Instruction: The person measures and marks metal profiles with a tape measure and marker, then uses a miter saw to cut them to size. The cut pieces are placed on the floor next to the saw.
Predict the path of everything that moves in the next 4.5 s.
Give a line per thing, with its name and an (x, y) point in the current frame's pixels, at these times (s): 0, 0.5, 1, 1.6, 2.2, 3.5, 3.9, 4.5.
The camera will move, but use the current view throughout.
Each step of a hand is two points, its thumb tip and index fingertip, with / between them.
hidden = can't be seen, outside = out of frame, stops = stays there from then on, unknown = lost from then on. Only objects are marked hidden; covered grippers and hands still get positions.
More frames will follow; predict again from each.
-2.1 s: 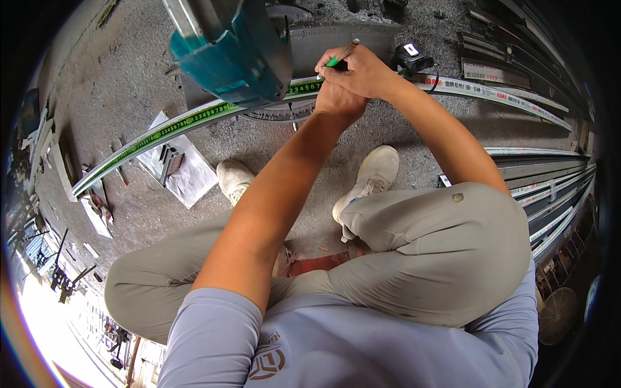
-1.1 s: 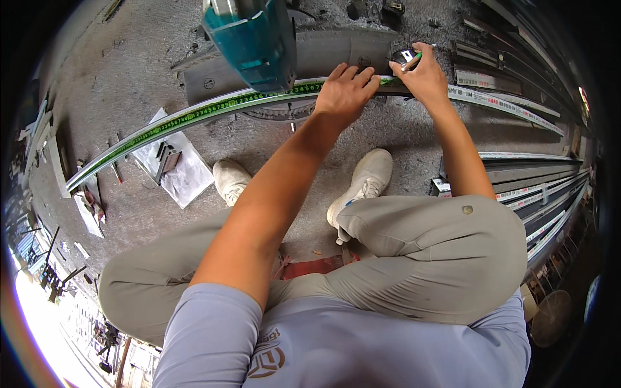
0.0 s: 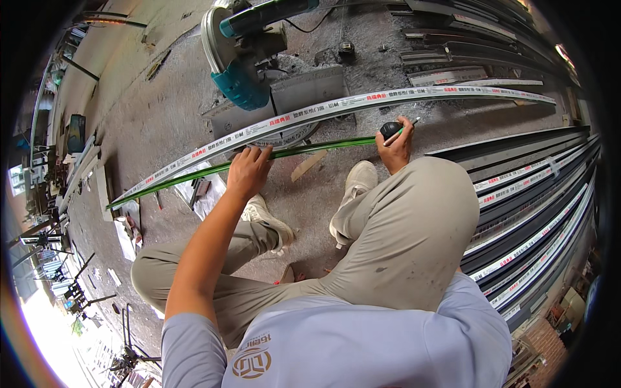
black tape measure with green blade: (390, 132) (383, 142) (389, 159) stops
green marker pen: (400, 132) (390, 139) (378, 127) stops
teal and silver miter saw: (238, 53) (238, 53) (238, 53) (244, 54) (252, 51) (284, 81) stops
metal profile with printed white film: (325, 108) (325, 108) (315, 118) (273, 107) (273, 106) (275, 100) (274, 101) (270, 102)
left hand: (270, 163)/(271, 147) (218, 181)/(212, 167) (229, 162)/(217, 146) (229, 132)/(209, 117) (230, 129)/(211, 115) stops
right hand: (379, 133)/(400, 118) (376, 148)/(390, 128) (402, 141)/(413, 117) (295, 28)/(278, 0) (277, 32)/(269, 18) (317, 115)/(309, 95) stops

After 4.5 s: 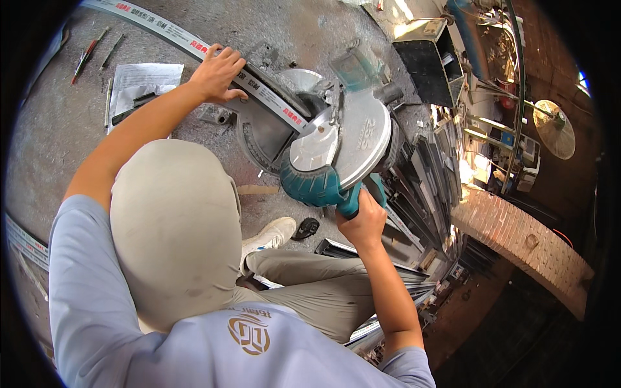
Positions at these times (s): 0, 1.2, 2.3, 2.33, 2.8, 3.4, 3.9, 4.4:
teal and silver miter saw: (340, 145) (335, 145) (341, 138) (345, 138) (369, 128) (375, 121) stops
metal profile with printed white film: (286, 113) (285, 112) (286, 104) (288, 106) (348, 195) stops
short metal profile with printed white film: hidden hidden hidden hidden (167, 42) (43, 133) (48, 212) (52, 228)
left hand: (244, 95)/(238, 65) (245, 97)/(239, 68) (249, 96)/(243, 64) (250, 96)/(244, 64) (219, 111)/(229, 80) (78, 143)/(79, 140) (80, 220)/(80, 216) (79, 233)/(77, 227)
right hand: (341, 206)/(355, 199) (335, 207)/(348, 201) (342, 200)/(355, 186) (351, 198)/(363, 185) (397, 174)/(405, 162) (418, 156)/(431, 137) (428, 243)/(441, 234) (409, 250)/(419, 240)

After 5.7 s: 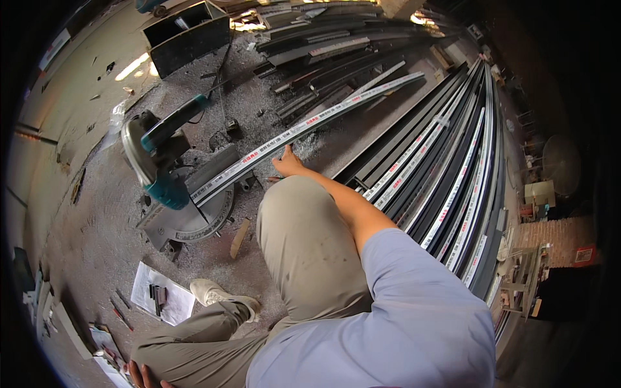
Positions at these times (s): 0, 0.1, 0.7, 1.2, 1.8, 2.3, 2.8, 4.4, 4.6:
metal profile with printed white film: (303, 127) (303, 127) (370, 114) (391, 119) (390, 121) (418, 129) stops
left hand: (164, 382)/(144, 364) (160, 378)/(141, 359) (152, 362)/(133, 341) unknown
right hand: (274, 159)/(290, 145) (268, 158)/(289, 147) (333, 132)/(342, 146) (348, 144)/(352, 156) (346, 163)/(350, 159) (378, 176)/(384, 167) (406, 208)/(413, 199) (447, 265)/(458, 262) (445, 259)/(457, 254)

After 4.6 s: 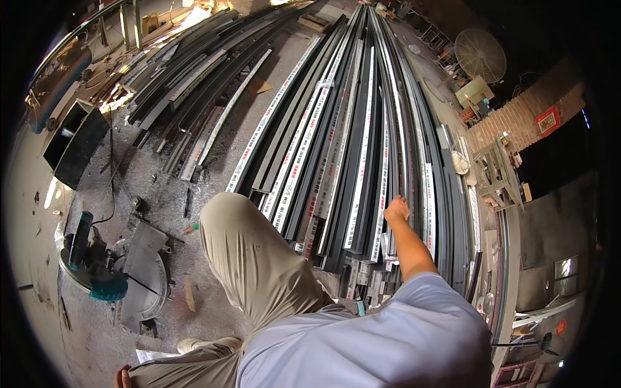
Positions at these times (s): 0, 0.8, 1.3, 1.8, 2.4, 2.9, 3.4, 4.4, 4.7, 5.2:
long dark metal profile with printed film: (393, 136) (348, 84) (360, 126) (337, 137) (287, 144) (226, 167) (207, 158) (169, 182) (203, 176) (168, 196)
left hand: (124, 372)/(128, 367) (128, 363)/(123, 360) (312, 254)/(294, 230) (311, 255)/(305, 243) unknown
right hand: (388, 212)/(398, 200) (336, 112)/(328, 118) (339, 187)/(359, 180) (322, 190)/(322, 183) (279, 106)/(259, 113) (226, 137)/(221, 153) (199, 140)/(194, 156) (171, 164)/(182, 155) (212, 204)/(218, 182) (214, 189)/(214, 185)

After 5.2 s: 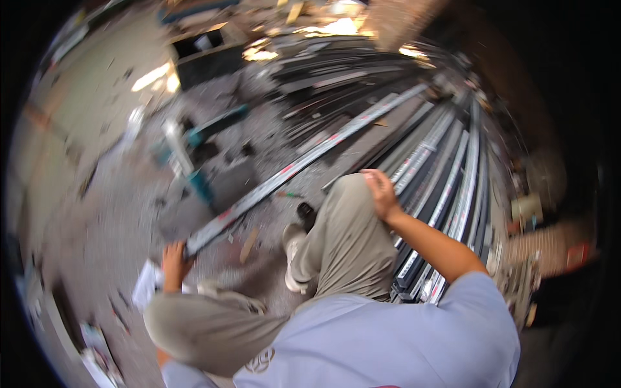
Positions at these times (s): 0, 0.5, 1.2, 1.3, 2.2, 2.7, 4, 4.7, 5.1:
long dark metal profile with printed film: (309, 158) (271, 190) (274, 188) (274, 189) (260, 199) (262, 200) (288, 176) (331, 149) (308, 171)
left hand: (194, 260)/(184, 242) (183, 276)/(165, 272) (173, 265)/(174, 264) (174, 267)/(174, 265) (176, 269)/(167, 264) (182, 271)/(173, 263) (195, 247)/(199, 252) (136, 327)/(127, 316) (146, 358)/(141, 345)
right hand: (368, 177)/(363, 174) (383, 174)/(371, 174) (390, 176)/(377, 175) (390, 177)/(377, 176) (394, 176)/(381, 175) (397, 175)/(383, 173) (380, 178)/(369, 175) (305, 169)/(303, 171) (278, 208)/(266, 186)

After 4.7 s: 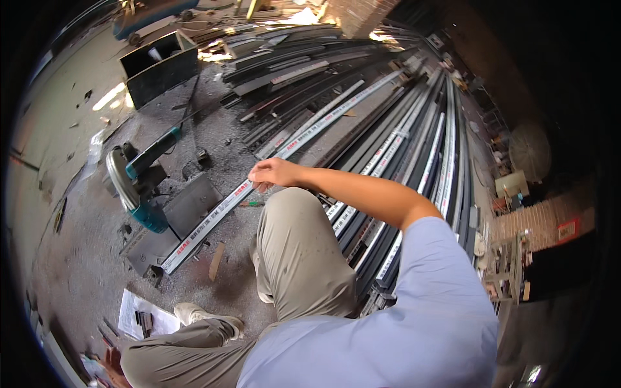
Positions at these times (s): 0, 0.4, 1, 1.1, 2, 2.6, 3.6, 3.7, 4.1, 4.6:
teal and silver miter saw: (136, 186) (136, 186) (136, 186) (136, 186) (136, 186) (136, 186) (136, 186) (136, 186) (145, 198) (152, 199)
long dark metal profile with printed film: (286, 150) (263, 177) (258, 153) (253, 152) (250, 156) (247, 158) (261, 148) (262, 148) (261, 148) (270, 141)
left hand: (120, 358)/(110, 348) outside/(123, 378) outside/(124, 385) outside/(122, 383) outside outside (143, 244)/(128, 220) (163, 171)/(154, 141) (179, 173)/(163, 167) (201, 208)/(189, 200)
right hand: (253, 181)/(253, 182) (237, 220)/(222, 198) (226, 190)/(224, 165) (214, 195)/(213, 167) (215, 192)/(215, 166) (218, 187)/(217, 166) (210, 196)/(209, 166) (208, 197)/(207, 167) stops

